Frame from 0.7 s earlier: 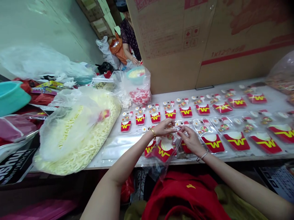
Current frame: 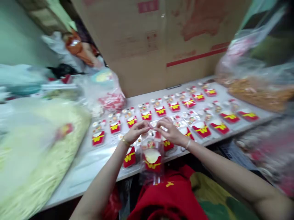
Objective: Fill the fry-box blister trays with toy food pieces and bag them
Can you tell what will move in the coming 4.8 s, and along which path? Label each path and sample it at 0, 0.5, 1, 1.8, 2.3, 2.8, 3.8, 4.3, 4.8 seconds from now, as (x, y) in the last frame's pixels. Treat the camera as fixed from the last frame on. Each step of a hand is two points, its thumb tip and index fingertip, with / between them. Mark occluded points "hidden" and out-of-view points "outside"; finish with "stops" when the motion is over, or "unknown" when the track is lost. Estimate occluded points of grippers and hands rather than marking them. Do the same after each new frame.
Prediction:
red fry-box blister tray in clear bag: (152, 155) (142, 154) (148, 150) (161, 159) (161, 166) (161, 166) (161, 176) (157, 182) (153, 171)
left hand: (149, 129)/(146, 130) (140, 125)/(139, 128) (128, 125)/(134, 129) (142, 153)/(140, 157) (138, 153)/(137, 155) (139, 157)/(138, 161) (144, 168)/(147, 166) (146, 168)/(145, 174) (134, 162)/(133, 159)
right hand: (154, 129)/(157, 132) (152, 129)/(152, 123) (155, 133)/(151, 131) (164, 144)/(158, 140) (164, 150)/(157, 148) (163, 153)/(157, 150) (166, 163)/(157, 159) (166, 172)/(154, 166) (162, 161)/(153, 152)

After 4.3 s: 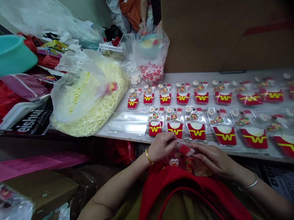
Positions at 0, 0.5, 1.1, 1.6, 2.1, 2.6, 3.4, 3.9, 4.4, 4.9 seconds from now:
red fry-box blister tray in clear bag: (186, 160) (190, 146) (261, 131) outside outside stops
red fry-box blister tray: (155, 122) (155, 122) (155, 122) (155, 122) (155, 122) (155, 127) (156, 127) (150, 127) (147, 129) (144, 132)
clear plastic sleeve bag: hidden hidden hidden hidden hidden (126, 125) (123, 127) (118, 129) stops
left hand: (179, 143)/(176, 148) (173, 132)/(171, 130) (190, 109)/(188, 113) (191, 99)/(188, 89) (138, 112)/(139, 113) (139, 122)/(139, 124) (137, 130)/(138, 131) (131, 130)/(134, 130) (138, 135)/(135, 125) (130, 135)/(130, 129)
right hand: (198, 156)/(187, 145) (197, 145)/(189, 132) (198, 126)/(195, 110) (265, 104)/(248, 105) (228, 115)/(223, 106) (158, 129)/(146, 124) (163, 133)/(144, 127) (153, 136)/(136, 122) (147, 139)/(138, 125) (143, 144)/(134, 128)

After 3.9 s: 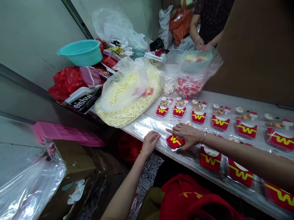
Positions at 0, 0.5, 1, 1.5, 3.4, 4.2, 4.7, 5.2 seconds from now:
red fry-box blister tray: (177, 139) (172, 140) (169, 142) (168, 140) (164, 150) (184, 155) hidden hidden
clear plastic sleeve bag: (148, 130) (147, 130) (147, 131) (146, 134) (158, 155) (189, 162) hidden hidden
left hand: (160, 136)/(162, 137) (165, 143)/(164, 132) (157, 141)/(158, 134) (154, 148)/(153, 151) (180, 138)/(175, 139) (192, 117)/(187, 120) (192, 125)/(187, 124) (171, 134)/(168, 131)
right hand: (180, 150)/(167, 130) (174, 152)/(166, 133) (168, 155)/(163, 135) (161, 150)/(161, 133) (174, 144)/(175, 141) (199, 140)/(197, 134) unknown

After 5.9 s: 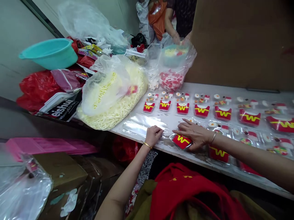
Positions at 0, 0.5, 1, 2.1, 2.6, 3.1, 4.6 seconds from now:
red fry-box blister tray: (185, 138) (177, 137) (176, 137) (174, 134) (176, 132) (164, 139) hidden
clear plastic sleeve bag: (145, 127) (144, 130) (144, 127) (153, 132) (170, 132) (161, 142) hidden
left hand: (163, 130)/(163, 133) (165, 133)/(165, 133) (161, 136)/(165, 126) (167, 136)/(168, 132) (162, 134)/(164, 131) (180, 126)/(178, 126) (167, 120)/(167, 119)
right hand: (188, 149)/(173, 131) (177, 148)/(167, 127) (171, 151)/(164, 129) (172, 140)/(170, 128) (183, 133)/(191, 121) (183, 127)/(178, 128) unknown

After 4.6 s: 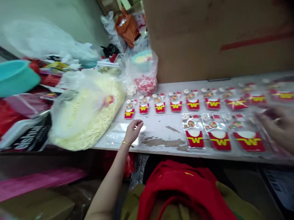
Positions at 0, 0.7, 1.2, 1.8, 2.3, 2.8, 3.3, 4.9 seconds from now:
red fry-box blister tray: (193, 131) (175, 135) (172, 140) (167, 140) (166, 138) (168, 135) (172, 132) (262, 131)
clear plastic sleeve bag: (125, 134) (125, 135) (128, 137) (129, 138) (137, 133) (140, 136) (164, 132) outside
left hand: (143, 124)/(144, 124) (144, 133)/(144, 136) (152, 134)/(151, 137) (154, 137)/(154, 135) (150, 138)/(149, 137) (159, 145)/(158, 147) (158, 136)/(164, 126) (249, 96)/(237, 92)

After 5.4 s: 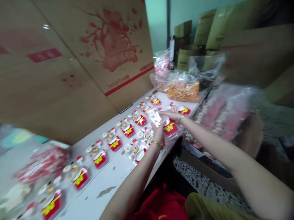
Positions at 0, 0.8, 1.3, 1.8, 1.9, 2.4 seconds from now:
red fry-box blister tray: (165, 123) outside (284, 117) (261, 100) (252, 102) (247, 102)
clear plastic sleeve bag: (165, 125) outside (283, 117) (260, 101) (251, 103) (246, 103)
right hand: (157, 113)/(157, 117) outside (290, 107)/(293, 106) (260, 94)/(261, 92) (256, 94)/(261, 90) (251, 99)/(272, 92)

